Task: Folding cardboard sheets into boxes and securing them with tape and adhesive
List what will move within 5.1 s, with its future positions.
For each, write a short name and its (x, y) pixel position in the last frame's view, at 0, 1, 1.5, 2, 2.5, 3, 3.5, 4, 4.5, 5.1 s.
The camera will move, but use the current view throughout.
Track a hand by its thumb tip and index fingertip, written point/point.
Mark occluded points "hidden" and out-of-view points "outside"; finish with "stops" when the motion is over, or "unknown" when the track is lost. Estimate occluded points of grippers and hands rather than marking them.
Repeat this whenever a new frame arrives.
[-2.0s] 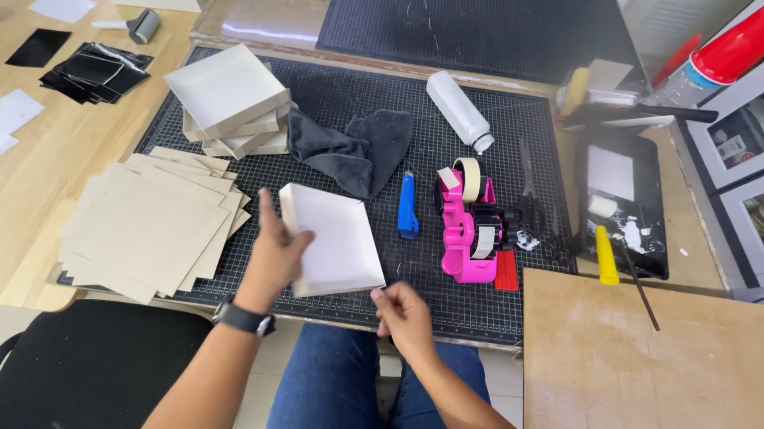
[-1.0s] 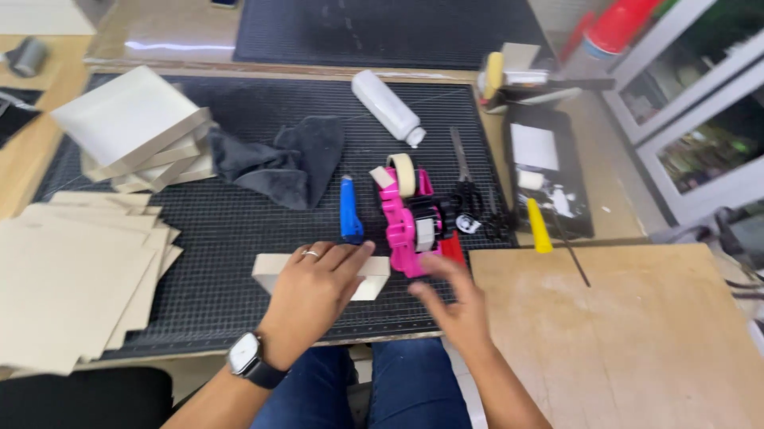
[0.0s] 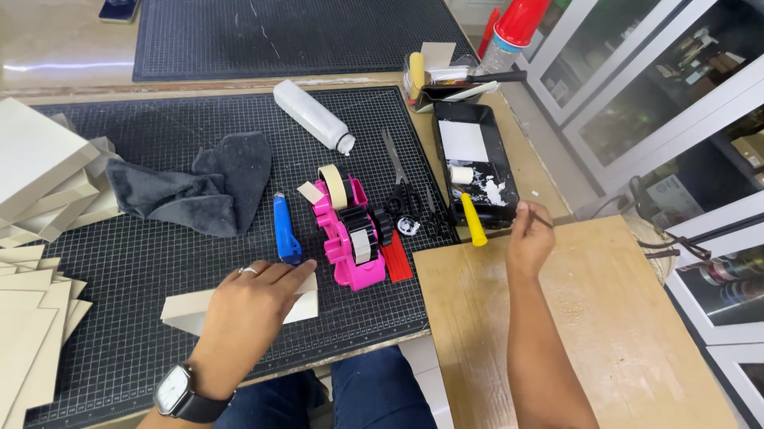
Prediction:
thin dark glue brush: (523, 210) (430, 309) (413, 307) (427, 300) (414, 301) (401, 298) (400, 305) (399, 310) (399, 325) (396, 325)
left hand: (294, 295)/(310, 265) (309, 287)/(297, 286) (306, 283)/(312, 270) (301, 280)/(306, 286) (300, 279)/(310, 281) (313, 282)/(307, 278) stops
right hand: (526, 206)/(518, 207) (434, 306)/(424, 300) (420, 298)/(408, 296) (439, 292)/(425, 290) (425, 292)/(412, 290) (408, 288)/(396, 288) (406, 294)/(394, 292) (408, 298)/(396, 296) (408, 317)/(394, 311) (406, 316)/(395, 310)

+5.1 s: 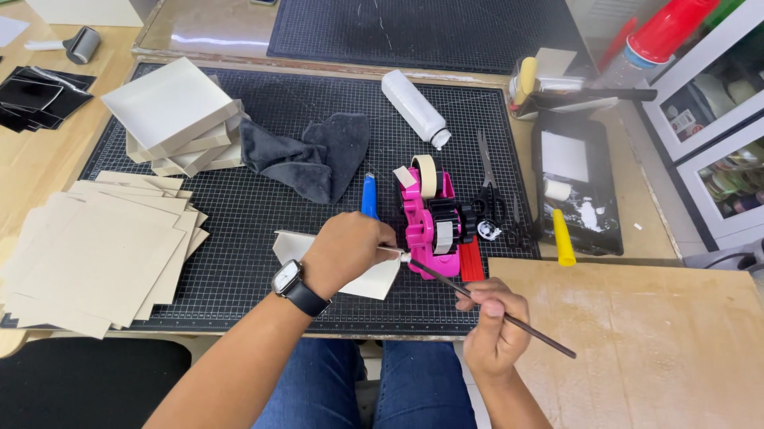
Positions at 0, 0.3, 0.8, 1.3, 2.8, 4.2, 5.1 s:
shallow white cardboard box: (338, 265) (337, 264) (338, 263) (335, 263) (318, 256) (321, 249) (324, 247)
thin dark glue brush: (489, 306) (490, 309) (495, 321) (626, 251) (591, 252) stops
left hand: (395, 255)/(389, 251) (393, 255)/(390, 253) (393, 255)/(391, 250) (392, 259)/(392, 249) (375, 241)/(375, 238) (377, 241)/(378, 237) (381, 244)/(382, 240)
right hand: (493, 305)/(480, 297) (493, 307)/(478, 302) (498, 319)/(483, 316) (623, 240)/(620, 241) (375, 266)/(382, 236) stops

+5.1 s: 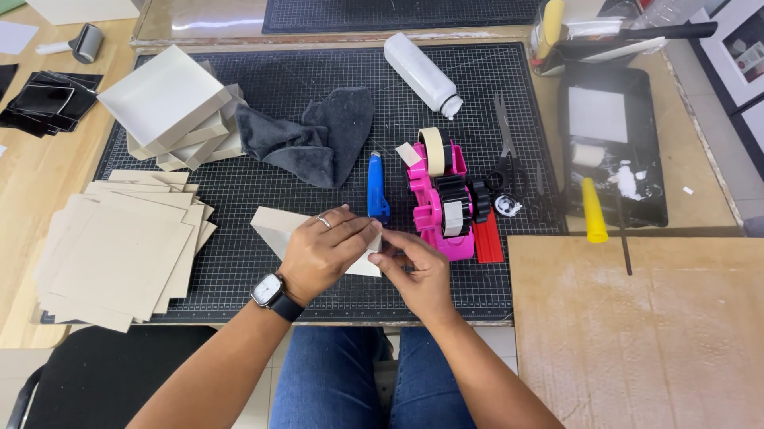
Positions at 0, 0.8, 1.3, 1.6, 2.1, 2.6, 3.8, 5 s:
left hand: (377, 235)/(379, 230) (378, 238)/(379, 232) (378, 241)/(379, 234) (378, 241)/(379, 233) (377, 241)/(380, 235) (376, 245)/(379, 237) stops

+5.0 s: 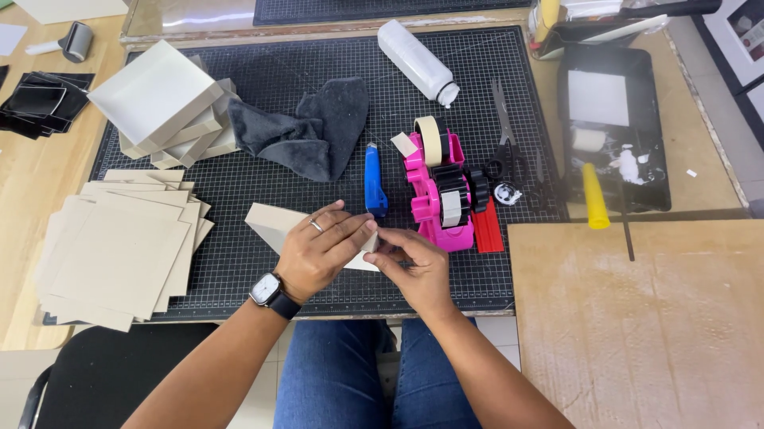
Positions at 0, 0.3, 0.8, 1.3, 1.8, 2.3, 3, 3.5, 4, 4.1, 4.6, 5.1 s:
small piece of masking tape: (451, 200) (451, 200) (451, 200) (451, 200) (451, 200) (449, 200) (386, 227) (383, 217) (377, 218) (383, 214) (373, 241) (368, 244)
left hand: (371, 241)/(377, 227) (372, 242)/(377, 226) (362, 244)/(369, 226) (364, 250)/(366, 234) (367, 251)/(365, 236) (365, 253)/(364, 236) (371, 257)/(363, 236) (369, 253)/(362, 237) (368, 255)/(362, 239) (368, 253)/(362, 236) (362, 251)/(356, 228) (357, 248)/(369, 234)
right hand: (367, 255)/(378, 230) (367, 255)/(378, 231) (369, 256)/(377, 229) (368, 257)/(377, 230) (366, 262)/(377, 231) (450, 207)/(461, 199) (394, 231)/(397, 188) (391, 233)/(417, 181) (385, 231)/(427, 171) (394, 226)/(432, 170) (382, 235)/(386, 185) (375, 239)/(378, 188)

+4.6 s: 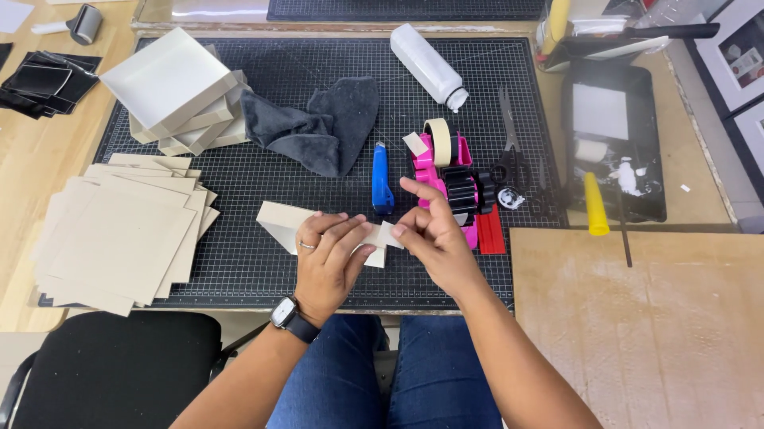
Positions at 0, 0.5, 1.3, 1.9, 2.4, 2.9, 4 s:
shallow white cardboard box: (322, 235) (321, 234) (321, 234) (321, 233) (322, 233) (323, 231) (361, 293)
red plastic squeegee: (491, 231) (491, 231) (491, 231) (491, 231) (491, 231) (488, 224) (391, 247)
left hand: (375, 245)/(371, 222) (370, 242)/(384, 228) (377, 241)/(381, 232) (377, 238)/(381, 227) (376, 238)/(381, 225) (378, 231)/(387, 213) (369, 241)/(379, 225)
right hand: (395, 230)/(402, 182) (388, 234)/(394, 184) (390, 239)/(394, 210) (393, 233)/(395, 221) (386, 252)/(401, 235) (486, 227)/(511, 217) (403, 261)/(399, 244)

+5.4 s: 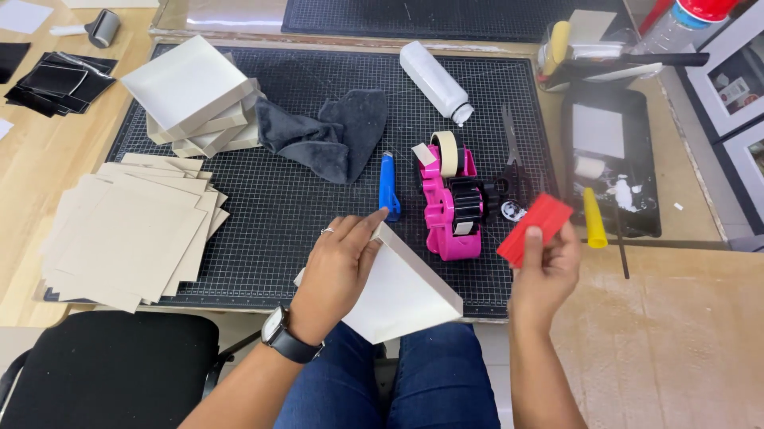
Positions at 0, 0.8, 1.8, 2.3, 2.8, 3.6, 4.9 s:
shallow white cardboard box: (382, 286) (367, 244) (342, 241) (338, 244) (335, 249) (337, 255) (336, 257)
thin dark glue brush: (620, 236) (620, 236) (620, 236) (673, 221) (671, 225) (519, 305) (504, 284)
red plastic squeegee: (534, 230) (492, 253) stops
left hand: (378, 239)/(387, 216) (348, 195)/(323, 159) (414, 274)/(413, 240) (401, 272)/(404, 236) (399, 270)/(401, 237) (399, 273)/(400, 242) (399, 276)/(399, 243)
right hand: (534, 229)/(553, 217) (351, 310)/(348, 298) (626, 252)/(652, 251) (670, 214)/(660, 219) (677, 220)/(667, 226) (520, 306)/(506, 295) (506, 283)/(489, 274)

